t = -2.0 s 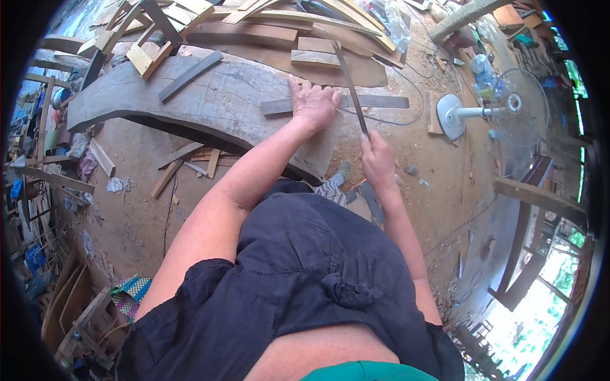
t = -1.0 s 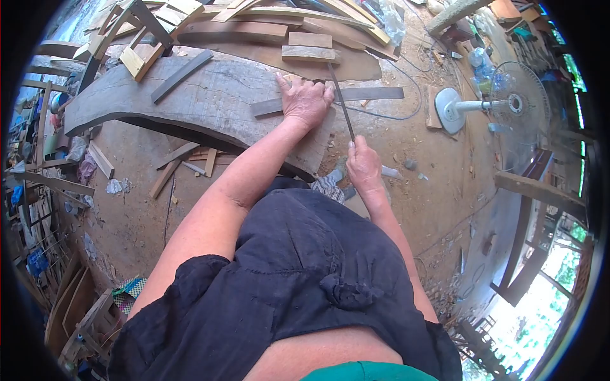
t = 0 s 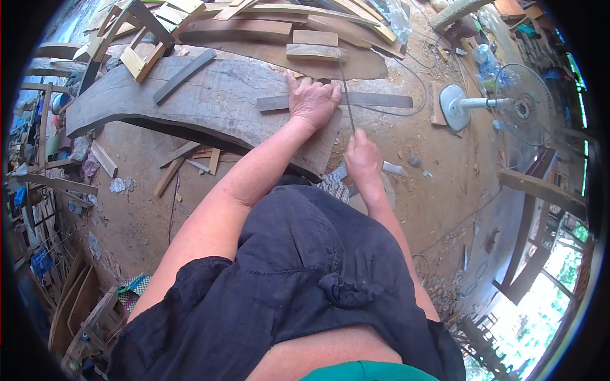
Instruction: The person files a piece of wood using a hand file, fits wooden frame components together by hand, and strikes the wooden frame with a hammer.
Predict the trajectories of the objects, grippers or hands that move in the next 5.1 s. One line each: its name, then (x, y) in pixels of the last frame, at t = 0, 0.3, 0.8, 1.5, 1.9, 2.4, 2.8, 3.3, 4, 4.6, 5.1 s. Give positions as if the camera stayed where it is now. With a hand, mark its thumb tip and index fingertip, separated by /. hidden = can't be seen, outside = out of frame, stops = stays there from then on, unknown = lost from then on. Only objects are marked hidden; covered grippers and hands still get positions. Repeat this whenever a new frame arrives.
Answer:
long metal hand file: (348, 103) (351, 126) (350, 114) (355, 119) (365, 121) (399, 104) (409, 171) (392, 182) (383, 171) (378, 159) (371, 129)
flat dark wooden strip: (342, 99) (342, 98) (344, 101) (346, 99) (347, 101) (348, 100) (356, 102) (354, 103) (348, 98) (337, 99) (334, 99)
left hand: (337, 89)/(326, 94) (337, 88)/(327, 92) (339, 88)/(327, 94) (340, 89)/(329, 93) (341, 89)/(331, 93) (344, 91)/(331, 92) (353, 100)/(335, 95) (351, 112)/(342, 92) (341, 109)/(340, 91) (331, 106)/(325, 100) (325, 100)/(322, 91)
right hand: (352, 138)/(355, 139) (355, 162)/(356, 165) (354, 150)/(356, 153) (355, 147)/(355, 152) (371, 138)/(374, 143) (396, 139)/(391, 143) (402, 200)/(398, 207) (385, 212)/(383, 219) (374, 206)/(371, 212) (371, 195)/(366, 198) (373, 171)/(372, 172)

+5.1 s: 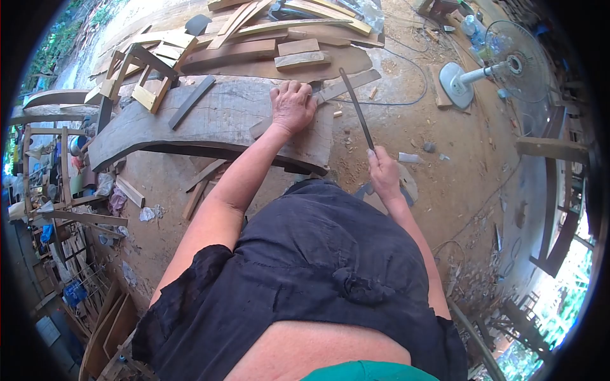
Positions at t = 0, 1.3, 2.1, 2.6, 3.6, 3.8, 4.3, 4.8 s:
long metal hand file: (359, 114) (329, 101) (327, 104) (335, 115) (326, 97) (338, 112) stops
flat dark wooden strip: (321, 96) (320, 93) (319, 92) (320, 90) (321, 88) (321, 86) stops
left hand: (313, 98)/(309, 92) (310, 91)/(305, 92) (308, 90)/(304, 91) (310, 89)/(304, 91) (312, 86)/(305, 90) (312, 84)/(304, 91) stops
right hand: (369, 152)/(370, 154) (344, 131)/(348, 133) (344, 134)/(348, 135) (348, 140)/(352, 142) (342, 124)/(343, 127) (351, 138)/(352, 141) stops

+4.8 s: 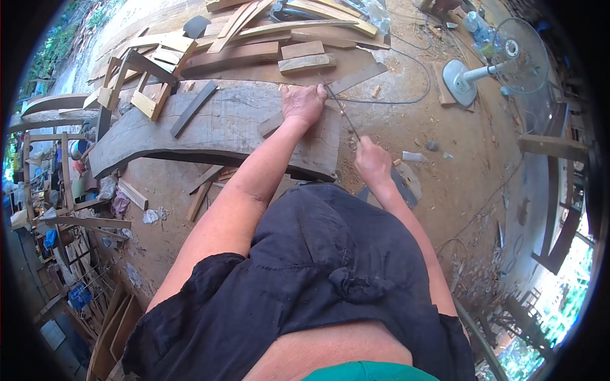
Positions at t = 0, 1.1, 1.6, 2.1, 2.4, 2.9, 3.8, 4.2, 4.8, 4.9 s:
long metal hand file: (347, 116) (346, 110) (345, 106) (338, 94) (351, 113) (348, 104) (361, 105) (345, 102) stops
flat dark wooden strip: (331, 90) (333, 91) (335, 90) (333, 86) (336, 88) (338, 88) (341, 98) (340, 106) stops
left hand: (321, 87)/(313, 96) (326, 87)/(317, 96) (328, 87)/(319, 97) (327, 86)/(318, 96) (328, 85)/(319, 94) (329, 84)/(320, 94) (333, 95)/(324, 101) stops
right hand: (361, 146)/(361, 147) (360, 140)/(360, 143) (360, 137)/(361, 140) (356, 121)/(357, 123) (364, 142)/(365, 146) (364, 134)/(364, 136) (371, 137)/(374, 142) (359, 133)/(362, 134) (356, 135)/(359, 137) (355, 135)/(358, 137)

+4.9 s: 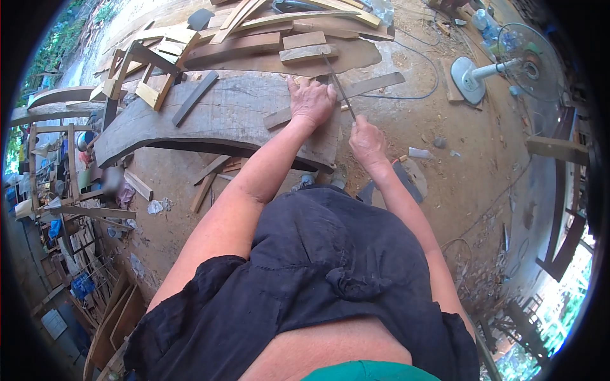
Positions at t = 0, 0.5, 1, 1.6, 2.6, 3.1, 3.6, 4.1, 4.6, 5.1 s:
long metal hand file: (343, 93) (352, 110) (354, 111) (347, 97) (345, 95) (345, 96) (344, 94) (341, 90) (340, 88) (338, 85)
right hand: (355, 124)/(358, 127) (364, 138)/(363, 139) (365, 143)/(369, 146) (361, 126)/(363, 129) (360, 122)/(359, 124) (359, 123)/(360, 126) (361, 125)/(361, 127) (358, 120)/(358, 123) stops

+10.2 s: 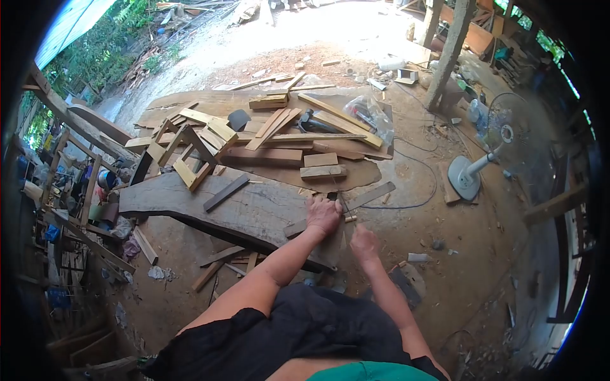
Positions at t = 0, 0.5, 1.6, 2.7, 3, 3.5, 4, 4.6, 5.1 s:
long metal hand file: (347, 208) (348, 210) (354, 222) (345, 205) (346, 203) (366, 192) (393, 226) (332, 178) (320, 199)
flat dark wooden strip: (346, 207) (346, 206) (346, 206) (346, 206) (344, 207) (340, 206) (344, 205) (295, 237) (292, 245)
left hand: (339, 203)/(332, 208) (338, 202)/(332, 209) (337, 203)/(331, 209) (337, 203)/(332, 209) (337, 202)/(332, 208) (340, 206)/(334, 206) (344, 206)/(337, 205) (296, 240)/(294, 234) (294, 247)/(292, 242)
right hand: (356, 235)/(358, 236) (358, 236)/(359, 238) (360, 244)/(363, 247) (356, 233)/(358, 236) (355, 228)/(356, 232) (364, 228)/(364, 236) (382, 252)/(379, 260) (346, 209)/(348, 212) (338, 224)/(345, 227)

